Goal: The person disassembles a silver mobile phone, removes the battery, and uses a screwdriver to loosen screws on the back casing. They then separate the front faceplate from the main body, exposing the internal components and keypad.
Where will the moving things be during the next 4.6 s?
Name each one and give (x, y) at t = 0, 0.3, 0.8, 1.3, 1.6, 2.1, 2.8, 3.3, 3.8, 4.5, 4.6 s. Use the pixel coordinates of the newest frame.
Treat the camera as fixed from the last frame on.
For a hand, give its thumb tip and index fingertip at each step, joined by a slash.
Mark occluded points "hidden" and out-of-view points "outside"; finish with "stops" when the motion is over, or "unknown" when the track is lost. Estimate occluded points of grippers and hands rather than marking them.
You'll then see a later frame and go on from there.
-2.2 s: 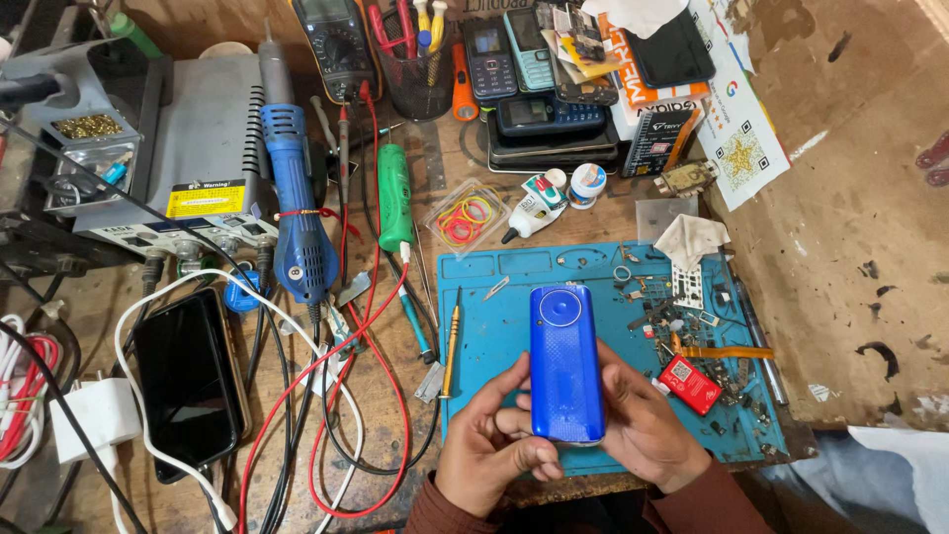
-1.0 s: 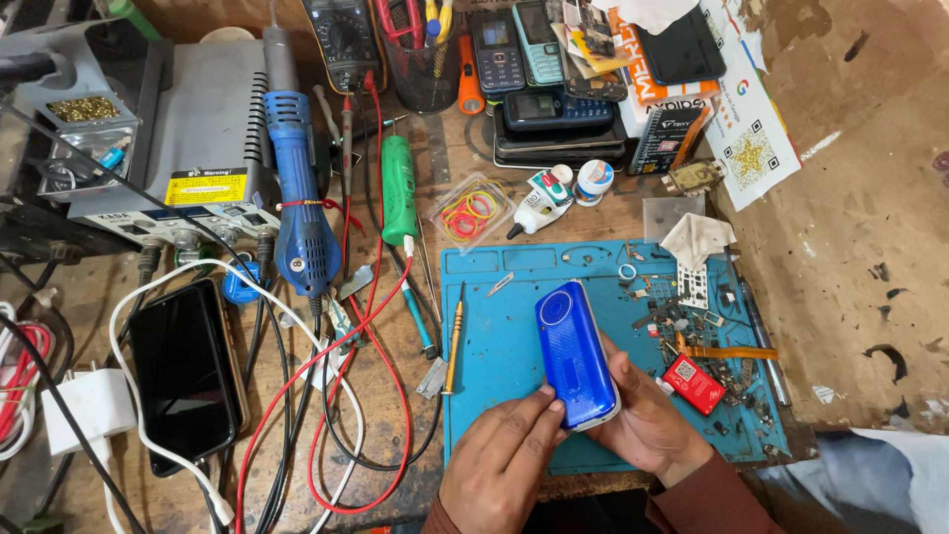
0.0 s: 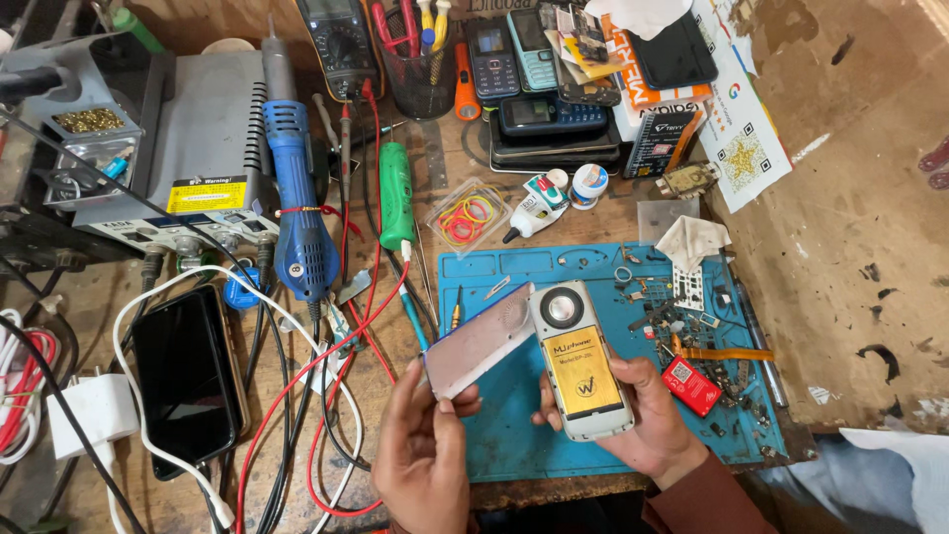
blue phone back cover with white inside: (480, 341) (479, 351) (489, 360) (478, 359) (464, 290) (457, 194) (452, 201) stops
gold phone battery: (581, 372) (585, 377) (593, 375) (595, 374) (589, 378) (587, 379) (584, 397) (580, 397) (577, 396) (576, 387) (578, 387)
left hand: (445, 406)/(411, 362) (444, 415)/(413, 369) (450, 431)/(411, 376) (451, 419)/(461, 397) (458, 337)/(465, 320) (467, 268)/(459, 227) (578, 419)/(568, 375) (575, 419)/(567, 364) (571, 415)/(554, 373) (561, 408)/(542, 350) (561, 408)/(544, 352)
right hand: (616, 355)/(553, 347) (619, 363)/(556, 351) (629, 355)/(562, 345) (635, 352)/(565, 346) (644, 339)/(559, 344) (640, 332)/(551, 349) (632, 355)/(561, 355) (631, 355)/(559, 356) (626, 359)/(558, 346) (628, 350)/(559, 355) (629, 351)/(561, 354)

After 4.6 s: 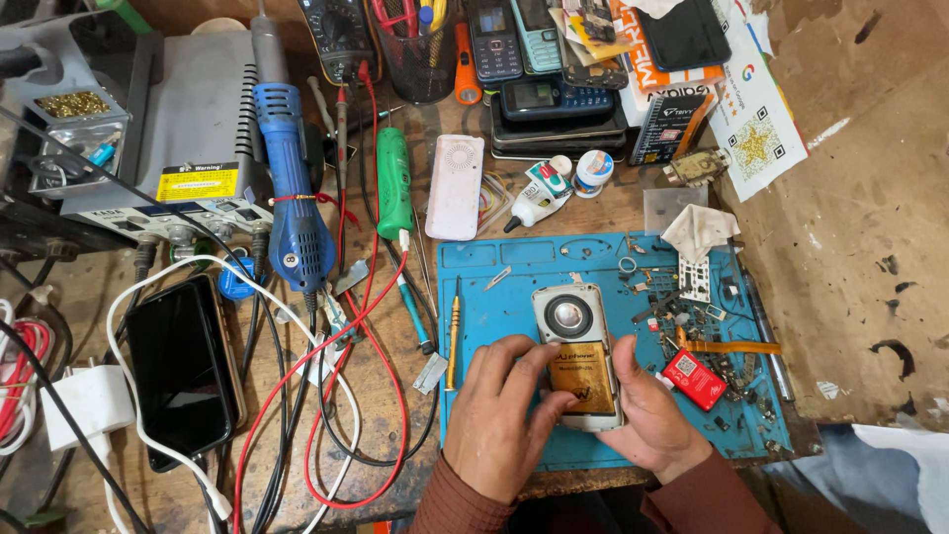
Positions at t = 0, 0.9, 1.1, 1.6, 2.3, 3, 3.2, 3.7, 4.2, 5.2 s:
silver keypad mobile phone: (578, 357) (571, 365) (573, 360) (574, 360) (574, 368) (575, 363) (576, 364) (569, 364) (569, 370) (602, 352)
gold phone battery: (581, 378) (575, 387) (577, 382) (581, 382) (564, 396) (535, 431) (541, 423) (557, 383) (574, 395) (591, 362)
left hand: (565, 400)/(548, 344) (565, 401)/(541, 362) (568, 405)/(554, 362) (576, 403)/(565, 349) (569, 415)/(548, 364) (510, 435)/(493, 405) (516, 424)/(498, 390) (524, 403)/(552, 356) (560, 398)/(574, 351) (386, 501)/(368, 489)
right hand: (634, 341)/(564, 344) (626, 347)/(552, 333) (627, 341)/(560, 335) (626, 347)/(565, 324) (623, 376)/(561, 328) (627, 353)/(551, 341) (630, 350)/(551, 339) (623, 347)/(554, 342) (623, 347)/(553, 339) (634, 348)/(575, 312)

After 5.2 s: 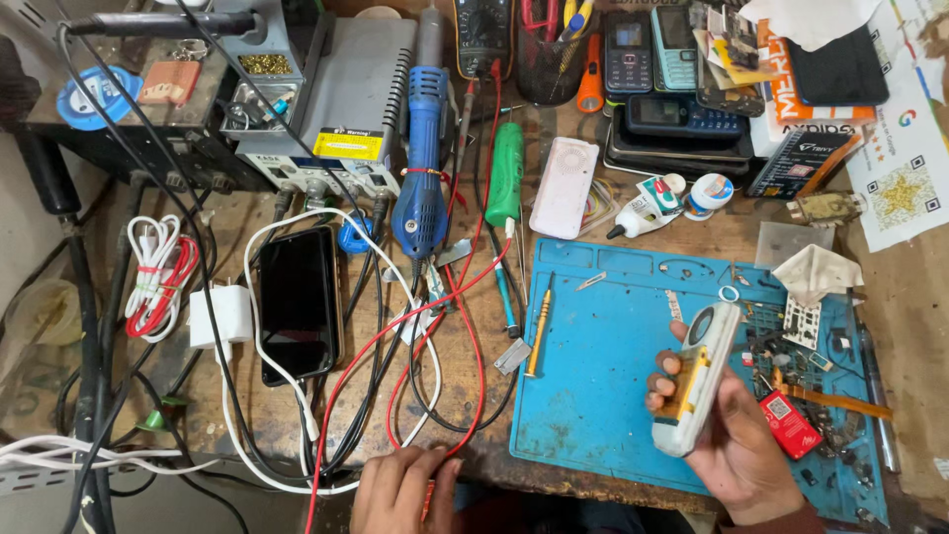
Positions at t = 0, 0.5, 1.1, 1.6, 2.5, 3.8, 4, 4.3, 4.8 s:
silver keypad mobile phone: (697, 378) (670, 357) (679, 361) (678, 362) (668, 360) (655, 366) (651, 362) (649, 369) (650, 373)
white charging cable: hidden hidden hidden hidden hidden (328, 505) (340, 522) outside (403, 497)
left hand: (450, 465)/(437, 449) (374, 518)/(353, 513) (401, 454)/(398, 444) (400, 456)/(399, 455) (373, 467)/(374, 460) (364, 493)/(357, 487) (367, 528)/(362, 515) outside/(338, 528) (378, 493)/(401, 487)
right hand: (739, 382)/(673, 333) (691, 382)/(670, 337) (724, 368)/(664, 347) (722, 367)/(662, 353) (709, 369)/(660, 353) (693, 373)/(655, 358) (686, 372)/(645, 355) (680, 379)/(645, 360) (683, 390)/(641, 351)

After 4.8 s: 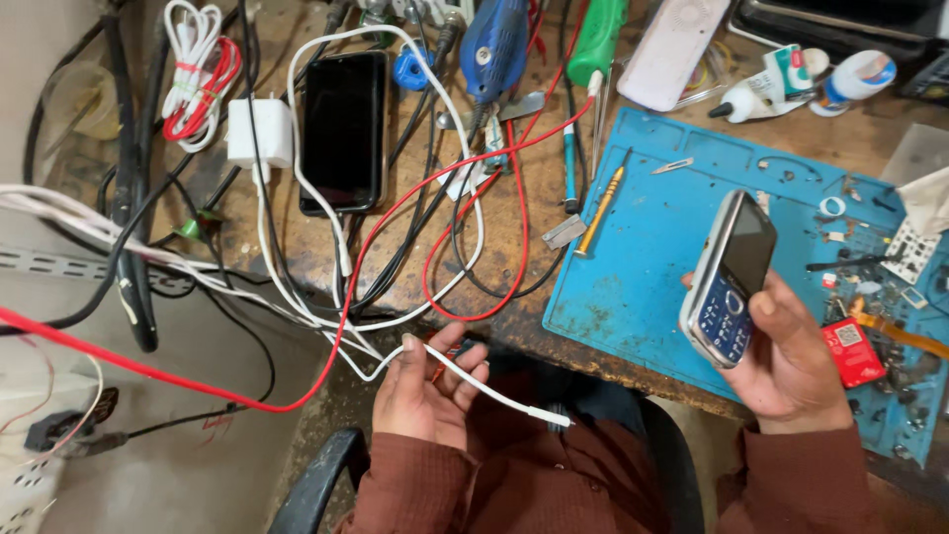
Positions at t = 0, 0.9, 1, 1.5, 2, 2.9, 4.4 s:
silver keypad mobile phone: (730, 279) (772, 279) (763, 282) (764, 276) (745, 273) (745, 280) (764, 273)
white charging cable: (430, 353) (549, 316) (549, 333) (566, 328) (497, 339) (562, 387) (527, 386)
left hand: (406, 344)/(429, 344) (613, 320)/(608, 301) (627, 343)/(622, 317) (620, 376)/(648, 346) (599, 342)/(578, 320) (689, 372)/(697, 366) (676, 353)/(680, 339)
right hand: (769, 301)/(723, 254) (802, 284)/(767, 259) (790, 284)/(752, 261) (795, 277)/(762, 255) (781, 278)/(738, 250) (794, 277)/(732, 254) (782, 279)/(777, 248)

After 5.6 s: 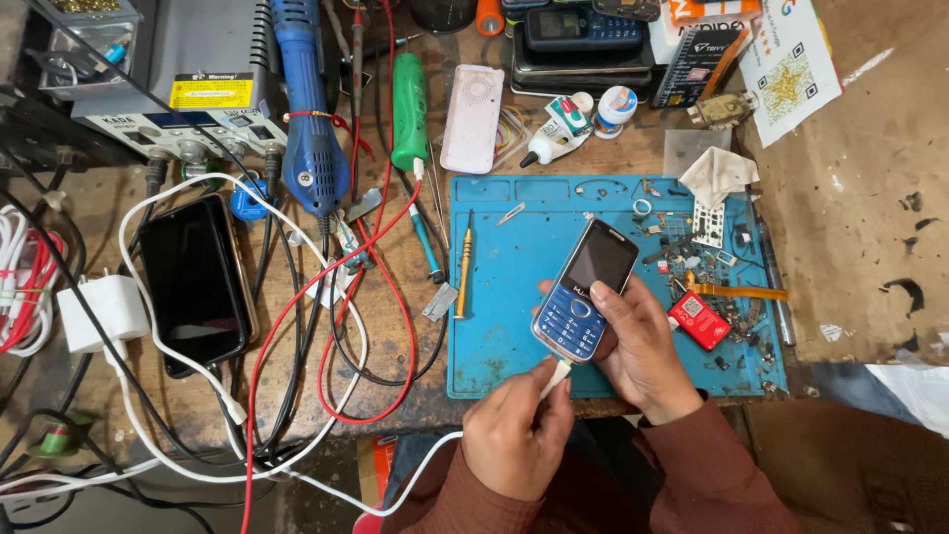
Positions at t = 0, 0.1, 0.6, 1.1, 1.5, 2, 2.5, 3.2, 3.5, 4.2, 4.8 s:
silver keypad mobile phone: (586, 291) (585, 288) (628, 315) (626, 329) (602, 328) (579, 301) (595, 320) (599, 302) (601, 298) (590, 306) (590, 306)
gold phone battery: hidden hidden hidden hidden hidden hidden (592, 337) (578, 308) (564, 313) (576, 325) (479, 356)
white charging cable: (449, 438) (445, 440) (415, 491) (410, 500) (325, 469) hidden hidden hidden hidden hidden hidden
left hand: (560, 386)/(548, 363) (559, 390)/(548, 369) (511, 428)/(502, 391) (513, 439)/(504, 409) (445, 507)/(447, 482) (466, 487)/(451, 448) (599, 369)/(592, 326) (602, 329)/(597, 314) (581, 330)/(585, 283) (613, 349)/(564, 288) (453, 331)/(436, 295)
right hand: (600, 285)/(578, 268) (601, 284)/(577, 264) (659, 294)/(596, 286) (654, 307)/(588, 298) (635, 309)/(583, 297) (597, 305)/(576, 274) (670, 277)/(552, 253) (659, 319)/(586, 241) (664, 297)/(588, 239) (662, 289)/(609, 235) (661, 267)/(595, 234)

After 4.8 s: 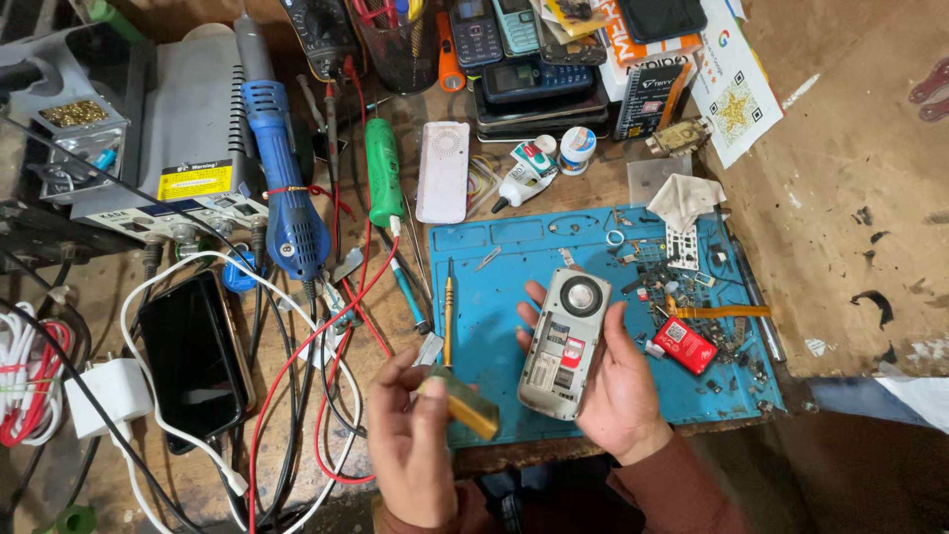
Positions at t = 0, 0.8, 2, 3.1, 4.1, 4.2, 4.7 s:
silver keypad mobile phone: (565, 344) (541, 353) (548, 344) stops
gold phone battery: (463, 403) (459, 398) (490, 328) stops
red SIM card: (572, 352) (551, 358) (557, 348) (557, 346) (558, 351) hidden hidden
left hand: (432, 383)/(416, 348) (468, 426)/(424, 350) (589, 430)/(554, 348) (583, 419)/(549, 349) (583, 418)/(550, 349) (581, 417)/(549, 351) (583, 417)/(553, 356)
right hand: (625, 301)/(563, 274) (600, 299)/(527, 289) (577, 328)/(560, 292) stops

